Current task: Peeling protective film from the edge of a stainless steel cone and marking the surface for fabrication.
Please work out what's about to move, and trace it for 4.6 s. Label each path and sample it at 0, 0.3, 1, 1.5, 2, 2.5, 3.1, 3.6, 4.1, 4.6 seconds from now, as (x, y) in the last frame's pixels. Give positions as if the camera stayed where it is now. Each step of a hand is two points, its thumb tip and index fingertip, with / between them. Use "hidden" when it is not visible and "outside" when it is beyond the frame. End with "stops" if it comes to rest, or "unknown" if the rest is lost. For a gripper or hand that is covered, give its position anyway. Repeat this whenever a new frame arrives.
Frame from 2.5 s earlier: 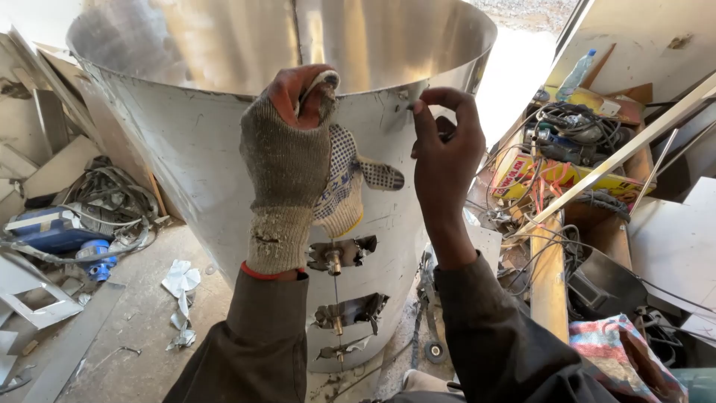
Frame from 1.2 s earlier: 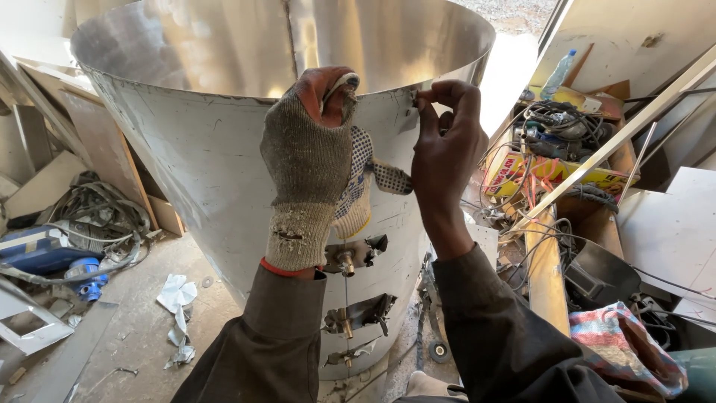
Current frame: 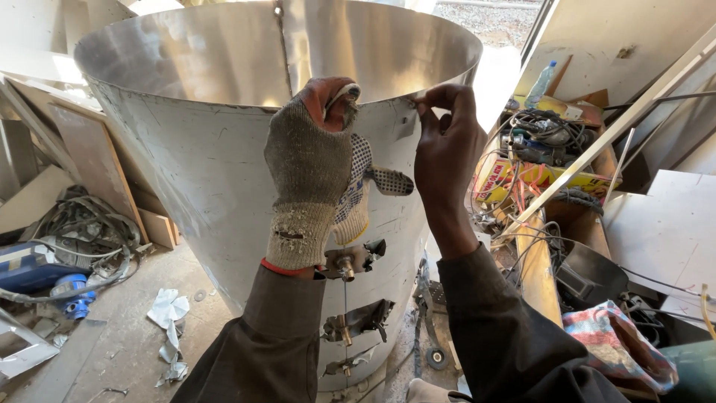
white knit glove with blue dots: (358, 188) (356, 188) (355, 189) (318, 189) (314, 190) (310, 193) (306, 192) (304, 183) (310, 181) (289, 181)
strip of black and white protective film: (409, 110) (408, 108) (400, 117) (345, 189) (358, 142) stops
left hand: (341, 93)/(345, 78) (341, 93)/(348, 78) (342, 98)/(348, 79) (304, 87)/(308, 77) (291, 93)/(300, 81) (289, 104)/(292, 82) (281, 99)/(296, 88) (278, 96)/(294, 77) (284, 99)/(305, 77) (286, 92)/(297, 79)
right hand: (425, 104)/(429, 97) (418, 105)/(421, 98) (395, 126)/(410, 105) (359, 195)/(353, 189) (402, 105)/(413, 101) (392, 108)/(409, 104) (392, 113)/(399, 112) (385, 108)/(393, 110) (396, 97)/(402, 96) (375, 97)/(381, 97)

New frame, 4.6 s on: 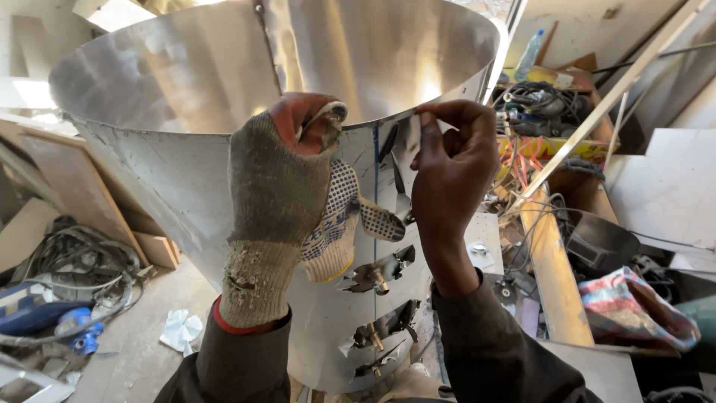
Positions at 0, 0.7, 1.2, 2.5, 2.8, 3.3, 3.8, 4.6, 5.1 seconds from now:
white knit glove with blue dots: (338, 221) (237, 229) (230, 233) (237, 227) (239, 227) (235, 226) stops
strip of black and white protective film: (394, 154) (386, 163) (389, 165) (354, 162) (352, 163) (345, 162) (296, 216) (325, 207) (319, 208)
left hand: (325, 120)/(335, 104) (206, 134)/(241, 126) (199, 152)/(198, 160) (205, 130)/(237, 125) (208, 132)/(237, 122) (206, 132)/(232, 140) (208, 122)/(230, 122) (204, 133)/(233, 127) (210, 120)/(226, 113)
right hand: (425, 113)/(435, 114) (389, 138)/(406, 136) (379, 142)/(386, 133) (357, 145)/(358, 141) (367, 136)/(378, 136) (336, 152)/(355, 145) (271, 210)/(273, 203) (316, 155)/(315, 150) (272, 174)/(271, 175)

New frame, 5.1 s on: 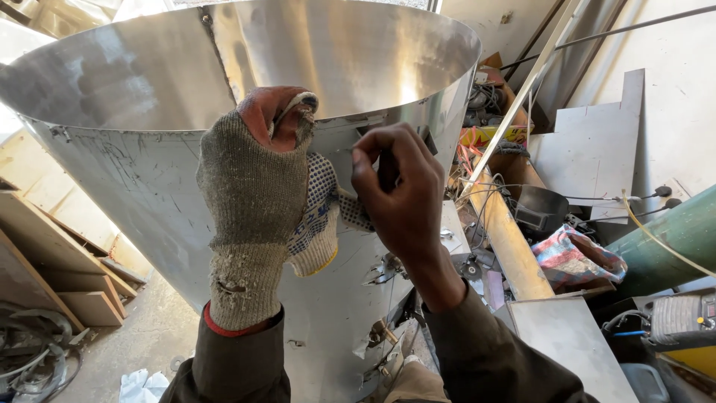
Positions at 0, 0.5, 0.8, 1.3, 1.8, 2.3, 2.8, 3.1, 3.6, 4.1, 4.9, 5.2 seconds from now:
white knit glove with blue dots: (319, 215) (318, 217) (315, 217) (315, 216) (315, 218) (315, 217) (314, 218) (314, 218) (311, 218) (310, 211) (170, 202) (100, 206)
strip of black and white protective film: (380, 191) (377, 191) (376, 193) (373, 190) (380, 194) (368, 183) (382, 186) (382, 186) (382, 186) (360, 170) (294, 170) (286, 155)
left hand: (295, 106)/(305, 98) (293, 115)/(309, 113) (296, 112)/(303, 103) (295, 114)/(303, 101) (297, 115)/(307, 110) (293, 113)/(304, 105) (292, 122)/(305, 125) (290, 121)/(307, 121) (297, 111)/(303, 99) (282, 107)/(308, 110) (128, 105)/(126, 74) (83, 100)/(107, 94)
right hand: (359, 154)/(362, 154) (387, 128)/(382, 128) (385, 131)/(380, 129) (382, 130)/(378, 123) (390, 125)/(385, 122) (378, 126)/(380, 133) (416, 141)/(418, 137) (424, 135)/(427, 133) (400, 156)/(409, 156) (386, 174)/(394, 181) (361, 141)/(371, 146) (314, 146)/(327, 149)

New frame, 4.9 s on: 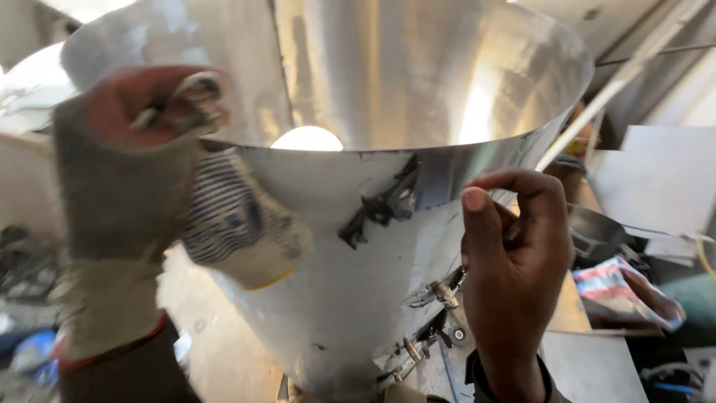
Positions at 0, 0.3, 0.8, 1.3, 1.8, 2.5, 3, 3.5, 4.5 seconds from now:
white knit glove with blue dots: (237, 218) (161, 202) (145, 207) (126, 213) (80, 205) outside outside outside outside
strip of black and white protective film: (383, 206) (375, 185) (168, 244) (251, 209) (218, 229) outside (181, 227) outside outside
left hand: (206, 106)/(209, 71) (155, 87)/(178, 79) (157, 109)/(191, 91) (125, 101)/(153, 96) (84, 104)/(91, 69) outside/(1, 35) outside/(2, 38) outside/(4, 31) outside/(20, 30)
right hand: (475, 187)/(482, 191) (403, 174)/(418, 179) (174, 263)/(228, 246) (300, 171)/(298, 182) (236, 184)/(285, 163) outside (180, 186)/(209, 193) outside (119, 121)/(97, 115)

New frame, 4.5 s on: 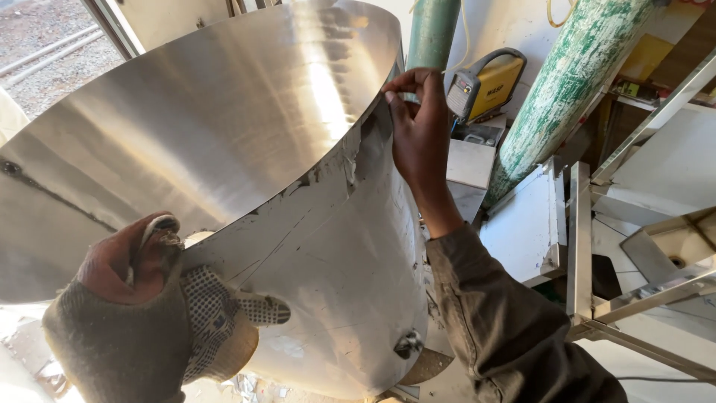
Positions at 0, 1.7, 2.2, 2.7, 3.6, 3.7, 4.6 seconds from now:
right hand: (393, 91)/(400, 83) (384, 99)/(393, 90) (392, 97)/(403, 92) (387, 108)/(392, 97) (392, 114)/(392, 106) (396, 108)/(395, 101) (376, 113)/(371, 111)

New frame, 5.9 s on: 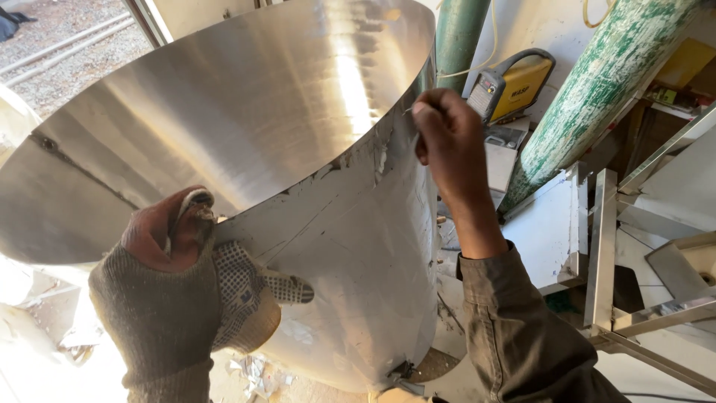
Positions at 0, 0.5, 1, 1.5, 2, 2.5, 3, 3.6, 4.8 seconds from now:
right hand: (415, 109)/(409, 118) (402, 119)/(402, 118) (402, 115)/(407, 102) (396, 114)/(396, 112) (397, 117)/(395, 118) (396, 112)/(396, 115) (404, 118)/(405, 110) (401, 125)/(411, 118) (395, 121)/(406, 118)

